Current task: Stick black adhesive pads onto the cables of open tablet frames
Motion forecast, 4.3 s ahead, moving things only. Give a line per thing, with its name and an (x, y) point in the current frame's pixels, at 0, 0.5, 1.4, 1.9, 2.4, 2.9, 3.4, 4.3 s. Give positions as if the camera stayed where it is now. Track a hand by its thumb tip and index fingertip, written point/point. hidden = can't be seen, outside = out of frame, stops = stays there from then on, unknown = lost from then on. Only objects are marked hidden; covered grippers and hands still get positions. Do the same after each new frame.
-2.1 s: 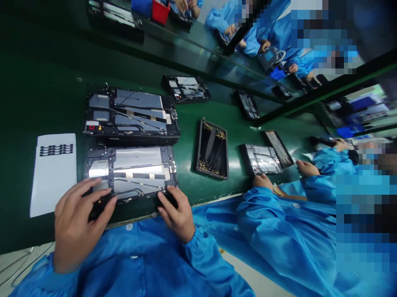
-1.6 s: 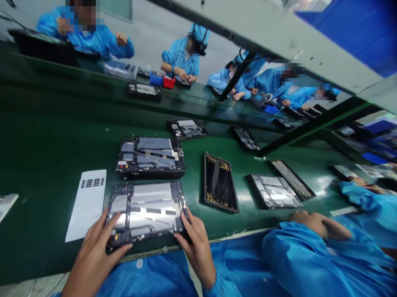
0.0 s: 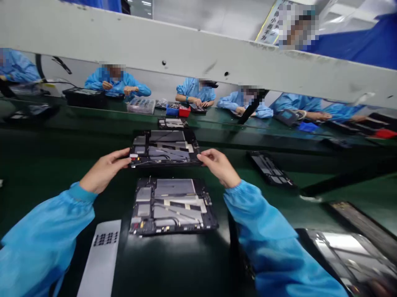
open tablet frame with cables: (165, 148) outside (171, 284) stops
white backing sheet with black adhesive pads: (101, 258) (101, 258) (112, 266) (111, 247) (111, 241) stops
left hand: (134, 157)/(132, 149) outside (102, 263)/(100, 226) (97, 265)/(105, 243) outside outside outside outside

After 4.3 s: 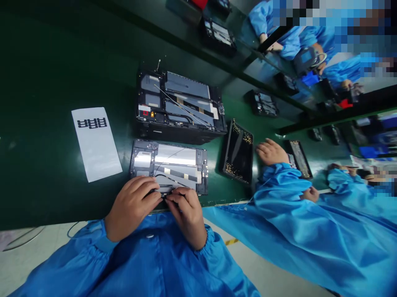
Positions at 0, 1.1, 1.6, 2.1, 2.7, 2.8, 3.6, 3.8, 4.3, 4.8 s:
white backing sheet with black adhesive pads: (97, 144) (97, 144) (101, 163) (101, 162) (97, 156) stops
left hand: (159, 197)/(161, 196) (122, 182)/(123, 176) (97, 163)/(86, 131) (98, 163)/(92, 134) (161, 206)/(162, 200) (184, 207)/(184, 205) (189, 194)/(189, 196) stops
right hand: (170, 200)/(166, 198) (166, 209)/(162, 199) (99, 153)/(99, 154) (94, 144)/(95, 142) (204, 203)/(200, 202) (201, 201)/(196, 199) (198, 197)/(192, 194) stops

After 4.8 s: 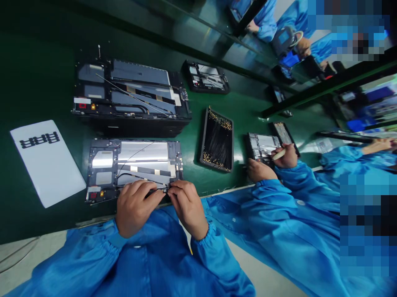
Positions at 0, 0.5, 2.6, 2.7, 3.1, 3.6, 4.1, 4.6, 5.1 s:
open tablet frame with cables: (207, 78) (207, 78) (135, 57) (124, 47) outside (150, 192) (141, 172) stops
white backing sheet with black adhesive pads: (47, 162) (47, 162) (47, 162) (47, 162) (47, 162) (47, 162) (42, 178) (48, 196) (46, 190)
left hand: (160, 192)/(162, 194) (160, 195)/(159, 192) (97, 32)/(100, 51) (96, 36)/(94, 43) unknown
right hand: (171, 194)/(166, 191) (169, 201)/(165, 191) (166, 62)/(168, 67) (153, 55)/(156, 61) outside (193, 190)/(189, 181) (88, 194)/(86, 196) (62, 171)/(63, 175) (84, 160)/(85, 169)

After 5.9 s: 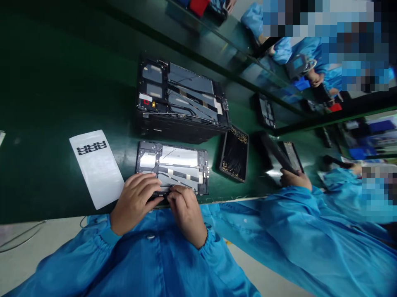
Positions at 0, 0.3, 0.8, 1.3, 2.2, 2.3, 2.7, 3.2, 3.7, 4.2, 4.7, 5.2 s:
white backing sheet with black adhesive pads: (97, 168) (97, 168) (97, 168) (97, 168) (97, 168) (97, 168) (97, 168) (97, 174) (99, 185) (95, 171) (97, 168) (97, 168)
left hand: (160, 196)/(161, 190) (161, 196)/(162, 190) (160, 195)/(163, 193) (164, 197)/(166, 195) (162, 195)/(165, 198) (163, 195)/(165, 197) (163, 195)/(165, 193) (99, 171)/(94, 145) (101, 177)/(90, 148) (98, 167)/(107, 152) (193, 195)/(195, 196) (193, 192)/(192, 195)
right hand: (170, 199)/(166, 198) (169, 198)/(166, 196) (169, 198)/(164, 194) (174, 199)/(170, 196) (173, 198)/(169, 195) (173, 198)/(168, 195) (173, 204)/(169, 195) (147, 189)/(141, 184) (103, 162)/(106, 161) (182, 168)/(181, 174) (202, 198)/(196, 196) (197, 196)/(192, 194)

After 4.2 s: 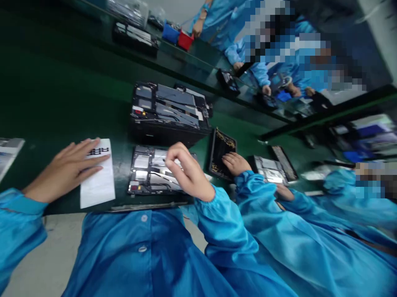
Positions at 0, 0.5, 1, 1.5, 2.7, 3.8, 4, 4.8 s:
left hand: (99, 169)/(108, 157) (184, 194)/(185, 194) (184, 192)/(183, 194) (184, 192)/(184, 194) (184, 192)/(185, 194) (155, 196)/(157, 185) (143, 195)/(134, 169) (159, 193)/(145, 172)
right hand: (166, 161)/(165, 167) (192, 197)/(187, 195) (188, 195)/(184, 194) (190, 195)/(185, 194) (193, 195)/(188, 192) (187, 204)/(188, 192) (195, 196)/(204, 181) (188, 196)/(197, 183)

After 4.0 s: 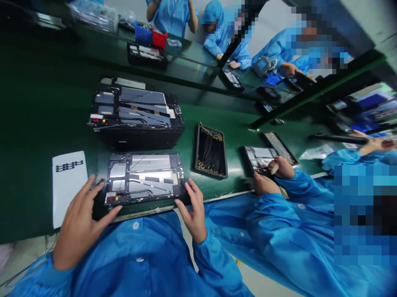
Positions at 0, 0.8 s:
left hand: (117, 207)/(104, 182) (137, 202)/(119, 183)
right hand: (178, 200)/(185, 183) (172, 200)/(177, 186)

